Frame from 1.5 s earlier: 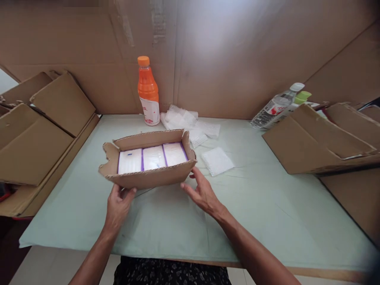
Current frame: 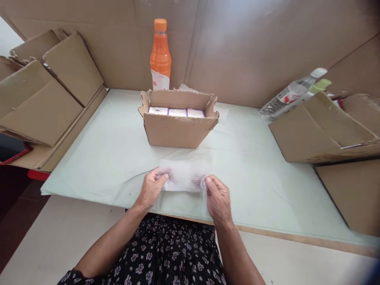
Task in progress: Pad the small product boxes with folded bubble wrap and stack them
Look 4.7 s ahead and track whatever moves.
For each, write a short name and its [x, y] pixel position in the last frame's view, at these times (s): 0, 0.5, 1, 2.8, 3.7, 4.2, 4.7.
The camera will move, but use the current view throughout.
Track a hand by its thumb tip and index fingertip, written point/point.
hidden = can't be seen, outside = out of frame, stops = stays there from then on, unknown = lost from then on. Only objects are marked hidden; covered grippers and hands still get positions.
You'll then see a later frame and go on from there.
cardboard box of white and purple packs: [179, 121] [179, 121] [179, 121] [183, 116] [203, 146] [296, 187] outside
short bubble wrap sheet: [183, 176] [179, 170] [179, 170] [179, 170] [201, 144] [288, 177] hidden
left hand: [169, 173]/[170, 171] [154, 168]/[156, 159] [154, 169]/[155, 163] [165, 95]/[160, 96] [172, 152]/[169, 148] [197, 168]/[194, 159] [196, 172]/[196, 168]
right hand: [206, 176]/[199, 180] [198, 179]/[195, 169] [216, 182]/[215, 176] [212, 98]/[204, 104] [227, 179]/[246, 146] [292, 212]/[317, 206] [366, 229]/outside

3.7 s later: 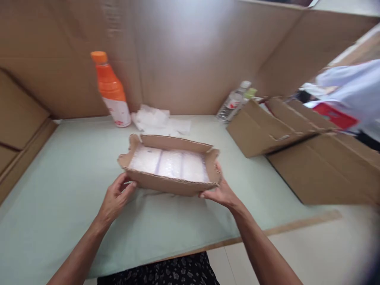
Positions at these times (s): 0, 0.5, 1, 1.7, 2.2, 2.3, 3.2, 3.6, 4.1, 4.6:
cardboard box of white and purple packs: [170, 167] [254, 186] [319, 185] hidden hidden hidden [280, 180] stops
cardboard box of red snack packets: outside outside outside outside outside outside [119, 157] [127, 140] stops
short bubble wrap sheet: [169, 164] [250, 177] hidden hidden hidden hidden hidden hidden hidden hidden
long bubble wrap strip: hidden hidden hidden hidden hidden hidden [172, 133] [172, 133] [189, 140] [168, 207]
left hand: [137, 183]/[136, 177] [170, 191]/[167, 180] [170, 195]/[170, 189] [62, 177]/[67, 166] outside outside [106, 184]/[91, 171] [119, 166]/[109, 160] [117, 175]/[101, 165] [155, 204]/[144, 187]
right hand: [198, 198]/[209, 158] [261, 213]/[277, 198] [312, 209]/[357, 209] [145, 223]/[137, 213] [140, 218]/[132, 213] [139, 218]/[131, 212] [149, 183]/[149, 162] [183, 137]/[181, 128] [208, 152]/[206, 151] [190, 218]/[186, 218]

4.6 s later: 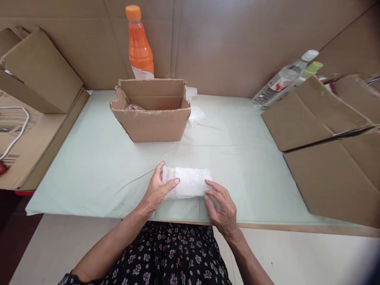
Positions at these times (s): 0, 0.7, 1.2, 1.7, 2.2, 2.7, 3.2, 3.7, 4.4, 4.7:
cardboard box of red snack packets: [153, 112] [153, 112] [156, 113] [161, 104] stops
long bubble wrap strip: [187, 182] [173, 175] [174, 176] [176, 175] [171, 184] [165, 183] [159, 167] [160, 175] [163, 176] [159, 184]
left hand: [177, 177]/[164, 162] [131, 174]/[126, 156] [139, 133]/[134, 126] [139, 164]/[135, 154] [138, 144]/[143, 143] [141, 224]/[159, 199] [151, 185]/[149, 168] [151, 194]/[153, 182] [152, 186]/[150, 173] [149, 197]/[143, 179]
right hand: [208, 195]/[204, 194] [226, 190]/[233, 178] [179, 133]/[180, 124] [203, 155]/[201, 146] [202, 203]/[194, 191] [185, 208]/[181, 206] [175, 201]/[166, 191] [173, 198]/[169, 187] [170, 198]/[165, 189] [167, 194]/[162, 189]

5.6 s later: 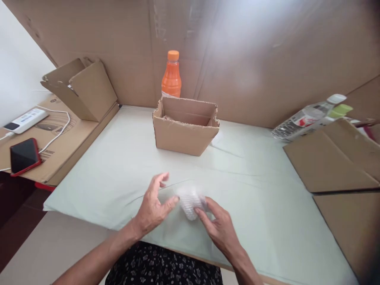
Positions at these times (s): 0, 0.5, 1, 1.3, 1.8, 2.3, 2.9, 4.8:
cardboard box of red snack packets: [185, 127] [188, 128] [190, 166] [190, 160] [180, 163] [210, 197] [233, 172] [272, 152]
long bubble wrap strip: [192, 201] [243, 156] [185, 150] [183, 156] [188, 155] [217, 184] [254, 169] hidden
left hand: [175, 194]/[169, 175] [171, 132]/[177, 133] [171, 184]/[181, 186] [165, 183]/[176, 179] [157, 184]/[151, 169] [174, 205]/[169, 189] [213, 172]/[206, 160] [179, 212]/[184, 205]
right hand: [198, 207]/[195, 198] [254, 163]/[251, 157] [200, 151]/[197, 155] [200, 163]/[195, 163] [206, 190]/[210, 169] [237, 226]/[246, 203] [256, 208]/[290, 184] unknown

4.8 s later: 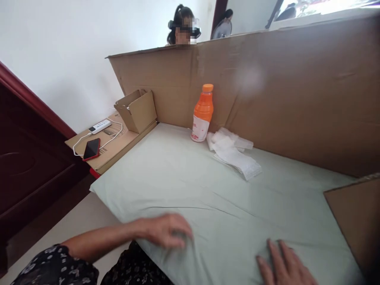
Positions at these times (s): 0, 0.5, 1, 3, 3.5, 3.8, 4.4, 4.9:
cardboard box holding a white carton: [137, 111] [132, 109] [120, 144] [179, 164] [183, 160] stops
bubble wrap strip: [243, 164] [243, 164] [243, 164] [243, 164] [242, 168] [225, 215] [210, 227] [204, 233]
left hand: [184, 239]/[192, 234] [135, 107]/[130, 97] [120, 162]/[124, 149] [160, 179]/[159, 165] [160, 182]/[154, 167] [191, 247]/[204, 230] [194, 233]/[197, 213] [186, 240]/[197, 224]

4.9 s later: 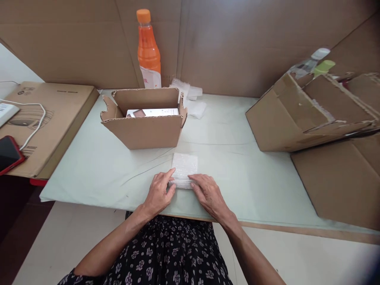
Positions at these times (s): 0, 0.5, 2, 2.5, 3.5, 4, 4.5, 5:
cardboard box holding a white carton: [145, 120] [145, 120] [155, 119] [155, 116] [175, 120] [192, 150] [302, 195] [334, 189]
bubble wrap strip: [183, 172] [184, 178] [138, 89] [140, 99] [142, 111] [162, 140] hidden hidden
left hand: [172, 183]/[177, 169] [172, 186]/[178, 171] [115, 129]/[106, 108] [112, 130]/[110, 117] [144, 138]/[138, 122] [158, 163]/[156, 154] [206, 181]/[209, 163] [205, 191]/[212, 186]
right hand: [194, 184]/[187, 178] [191, 187]/[185, 182] [145, 85]/[148, 92] [121, 119]/[125, 122] [185, 141]/[190, 132] unknown

